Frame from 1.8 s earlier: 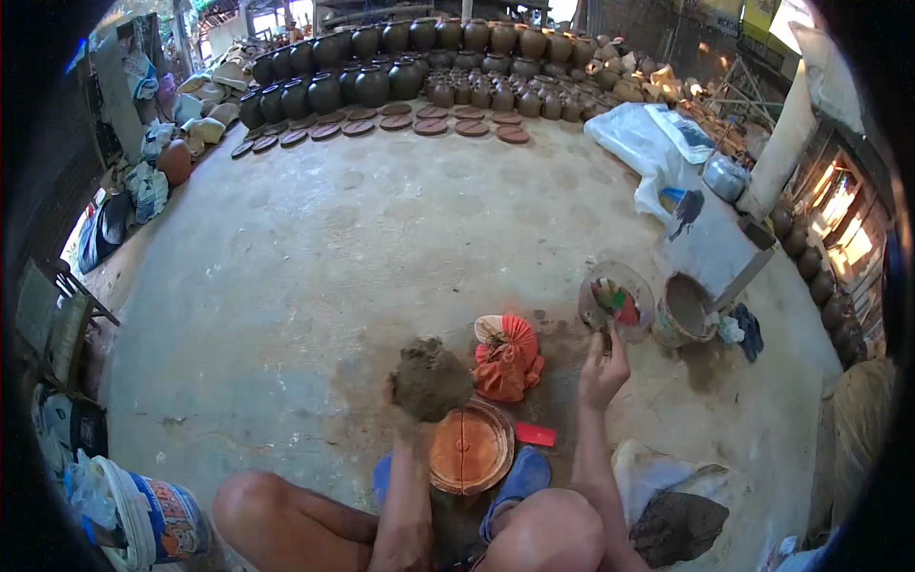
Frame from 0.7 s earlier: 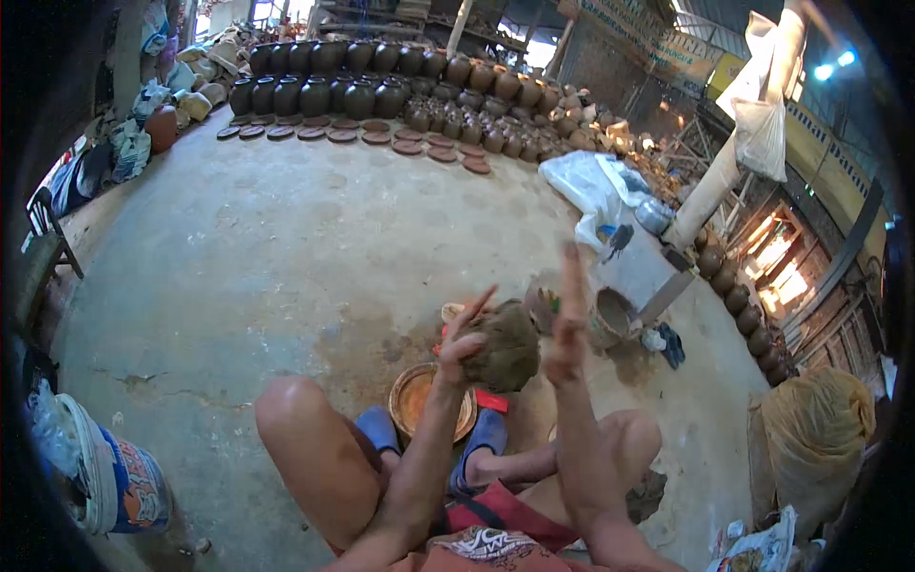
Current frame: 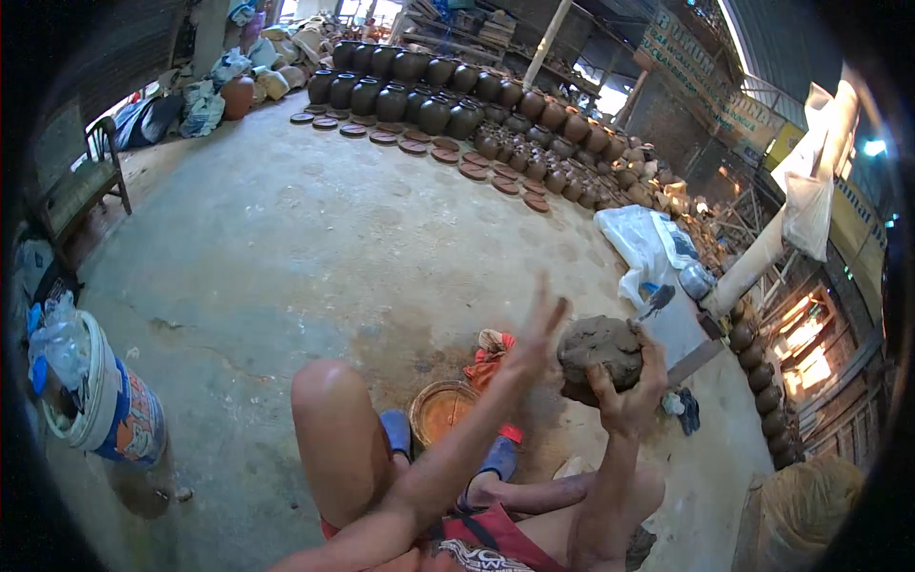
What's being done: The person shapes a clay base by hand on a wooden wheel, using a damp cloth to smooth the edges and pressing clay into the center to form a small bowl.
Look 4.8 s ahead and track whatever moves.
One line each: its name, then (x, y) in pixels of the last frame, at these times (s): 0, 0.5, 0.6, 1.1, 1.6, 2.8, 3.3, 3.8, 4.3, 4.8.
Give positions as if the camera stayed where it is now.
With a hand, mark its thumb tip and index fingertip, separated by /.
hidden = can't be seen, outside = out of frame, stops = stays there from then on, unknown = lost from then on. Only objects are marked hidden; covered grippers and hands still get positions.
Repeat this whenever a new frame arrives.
lump of gray clay: (598, 357) (526, 356) (514, 354) (563, 355) (565, 370) (517, 415) (555, 366) (498, 429) (457, 409) (456, 404)
left hand: (514, 286)/(520, 268) (497, 323)/(540, 322) (486, 323)/(525, 320) (505, 364)/(512, 311) (496, 307)/(527, 304) (496, 368)/(537, 381) (511, 305)/(522, 314) (470, 392)/(470, 394) stops
right hand: (588, 368)/(638, 324) (562, 354)/(597, 295) (586, 351)/(612, 294) (572, 368)/(604, 345) (559, 372)/(581, 323) (600, 383)/(609, 348) (563, 360)/(582, 350) (499, 423)/(516, 416) (452, 414)/(471, 397) (453, 394)/(466, 386)

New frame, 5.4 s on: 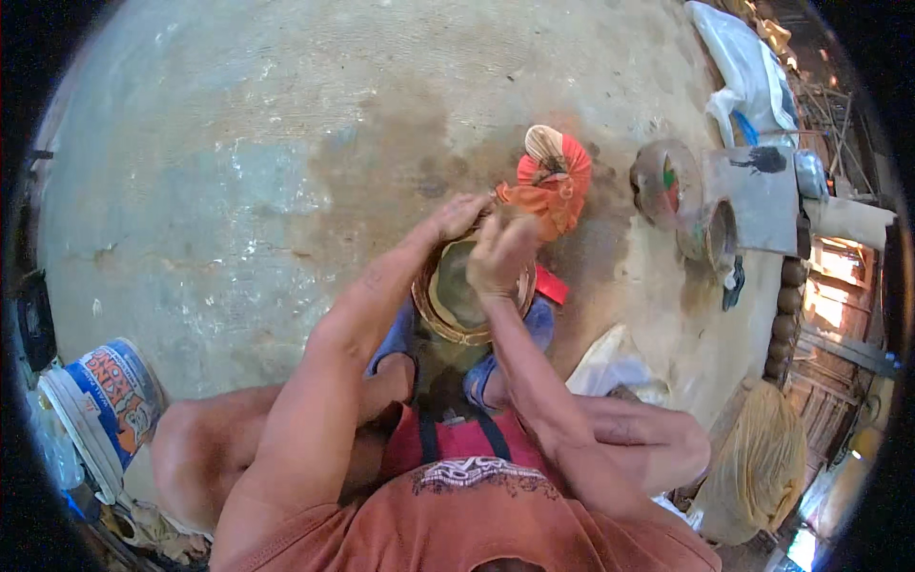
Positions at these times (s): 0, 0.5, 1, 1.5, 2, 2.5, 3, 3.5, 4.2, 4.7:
lump of gray clay: (463, 279) (469, 278) (472, 280) (476, 279) (465, 278) (492, 283) (488, 281) (467, 282) (456, 283) (488, 268)
left hand: (489, 198)/(489, 209) (500, 196)/(499, 211) (500, 202)/(492, 212) (500, 200)/(490, 212) (490, 193)/(487, 210) (491, 190)/(488, 208) (490, 195)/(481, 215) (491, 189)/(486, 208) (479, 179)/(504, 208) (478, 187)/(496, 211)
right hand: (494, 216)/(506, 211) (520, 211)/(532, 206) (506, 251)/(535, 238) (527, 224)/(544, 213) (532, 194)/(540, 189) (465, 236)/(481, 210) (449, 267)/(485, 235) (498, 229)/(534, 208) (493, 231)/(475, 257) (435, 262)/(438, 281)

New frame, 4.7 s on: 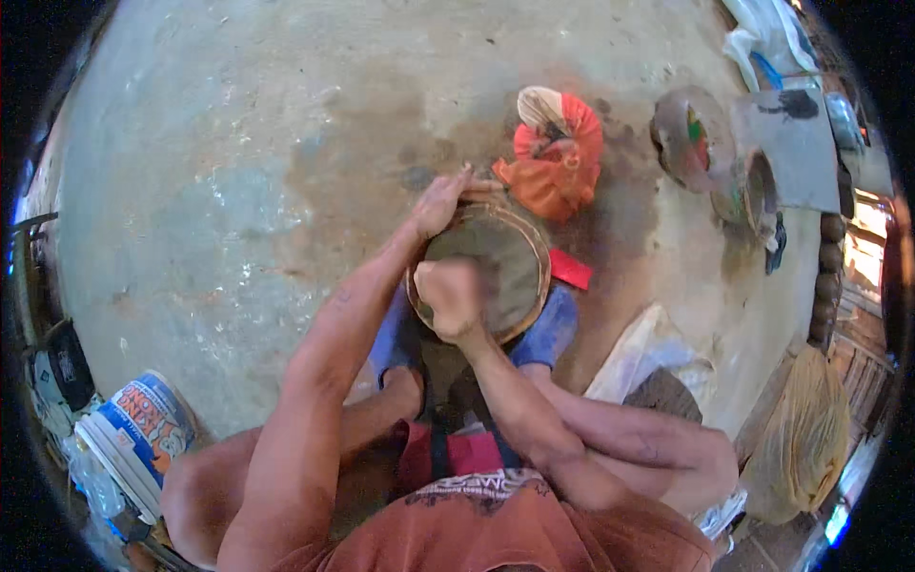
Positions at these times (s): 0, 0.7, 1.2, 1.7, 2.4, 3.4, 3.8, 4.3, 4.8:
lump of gray clay: (489, 266) (482, 277) (479, 286) (478, 280) (481, 278) (483, 274) (479, 277) (484, 283) (484, 287)
left hand: (471, 173)/(499, 196) (481, 165)/(501, 187) (489, 173)/(504, 177) (485, 180)/(489, 195) (491, 186)/(490, 194) (489, 183)/(490, 192) (445, 177)/(469, 180) (430, 213)/(443, 204) (427, 208)/(449, 205)
right hand: (425, 267)/(436, 285) (488, 220)/(518, 193) (502, 221)/(511, 200) (484, 237)/(516, 217) (497, 239)/(539, 234) (519, 257)/(544, 265) (480, 236)/(503, 200) (457, 232)/(453, 203) (455, 246)/(458, 226)

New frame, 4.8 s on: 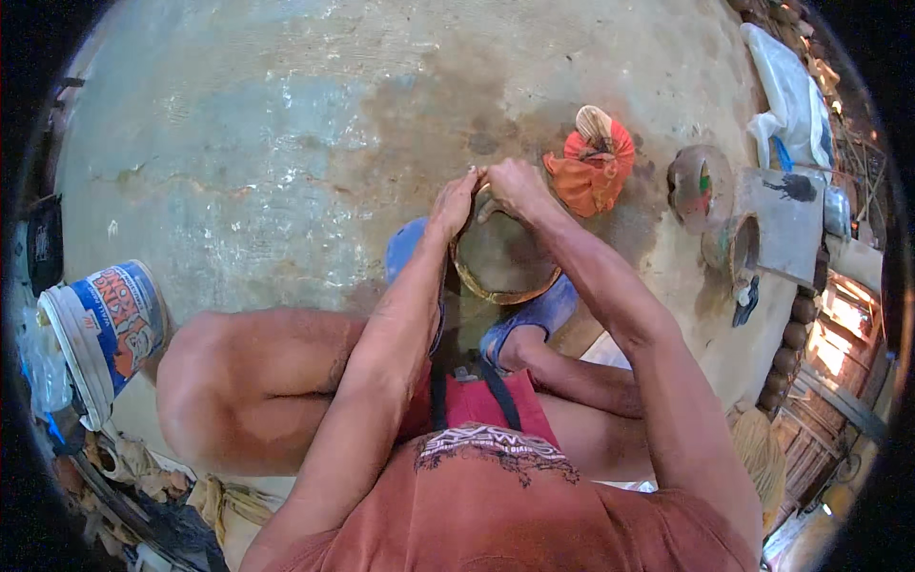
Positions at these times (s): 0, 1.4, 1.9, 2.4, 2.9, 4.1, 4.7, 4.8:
lump of gray clay: (505, 250) (517, 239) (507, 238) (515, 235) stops
left hand: (475, 168)/(489, 173) (492, 182)/(486, 165) (480, 205)/(468, 181) (489, 203)/(476, 180) stops
right hand: (489, 207)/(494, 192) (557, 224)/(589, 213) (552, 228)/(552, 194) (555, 230)/(554, 175) (552, 248)/(577, 193) (509, 281)/(576, 244) (499, 278)/(572, 246) (497, 279)/(572, 246)

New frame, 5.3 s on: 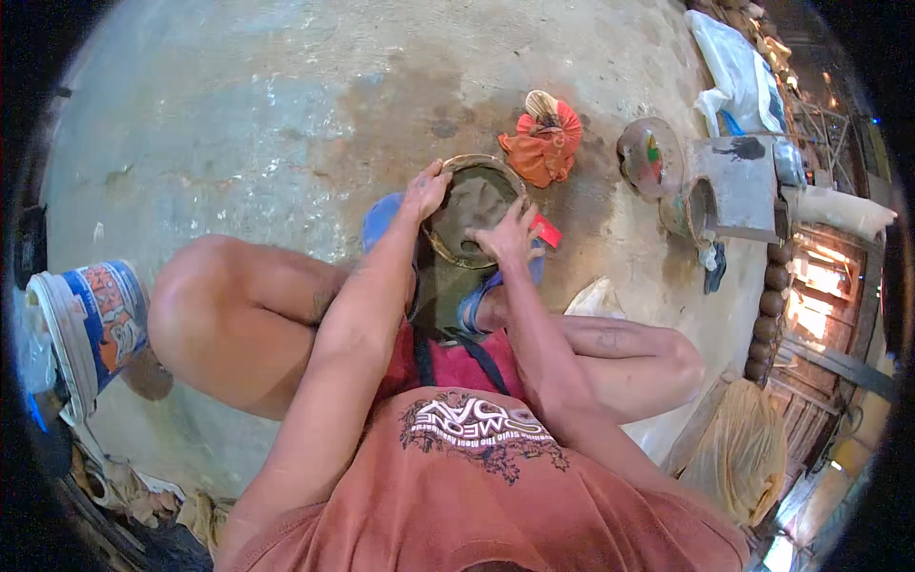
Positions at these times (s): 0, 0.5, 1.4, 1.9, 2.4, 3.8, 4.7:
lump of gray clay: (473, 210) (466, 211) (472, 230) (473, 226) (481, 222) (469, 215) (471, 213)
left hand: (448, 175)/(438, 159) (446, 177)/(435, 165) (400, 155)/(403, 159) (413, 148)/(409, 150) (429, 152)/(419, 155) (438, 166)/(420, 153) (440, 168)/(431, 158)
right hand: (464, 237)/(527, 202) (448, 243)/(519, 219) (441, 204)/(416, 178) (450, 206)/(423, 172) (447, 180)/(438, 167) (465, 181)/(489, 160) (485, 179)/(500, 173)

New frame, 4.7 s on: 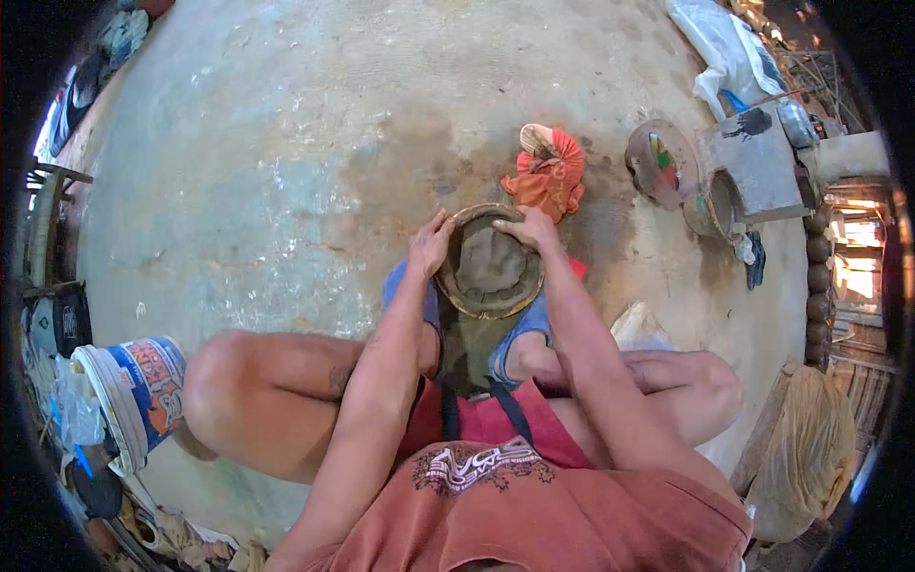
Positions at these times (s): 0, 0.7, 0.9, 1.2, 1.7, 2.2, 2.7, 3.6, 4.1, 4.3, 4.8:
left hand: (450, 223)/(441, 214) (473, 229)/(464, 209) (471, 245)/(453, 207) (472, 251)/(456, 208) (479, 249)/(460, 207) (487, 243)/(468, 210) (483, 224)/(462, 212) (467, 259)/(443, 217) (467, 264)/(434, 206) (469, 264)/(439, 210) (466, 248)/(440, 208)
right hand: (498, 225)/(514, 215) (535, 221)/(534, 222) (514, 246)/(534, 240) (508, 252)/(542, 250) (500, 244)/(539, 238) (493, 237)/(534, 226) (492, 228)/(526, 225) (509, 265)/(534, 254) (513, 282)/(544, 216) (515, 291)/(535, 216) (496, 296)/(531, 221)

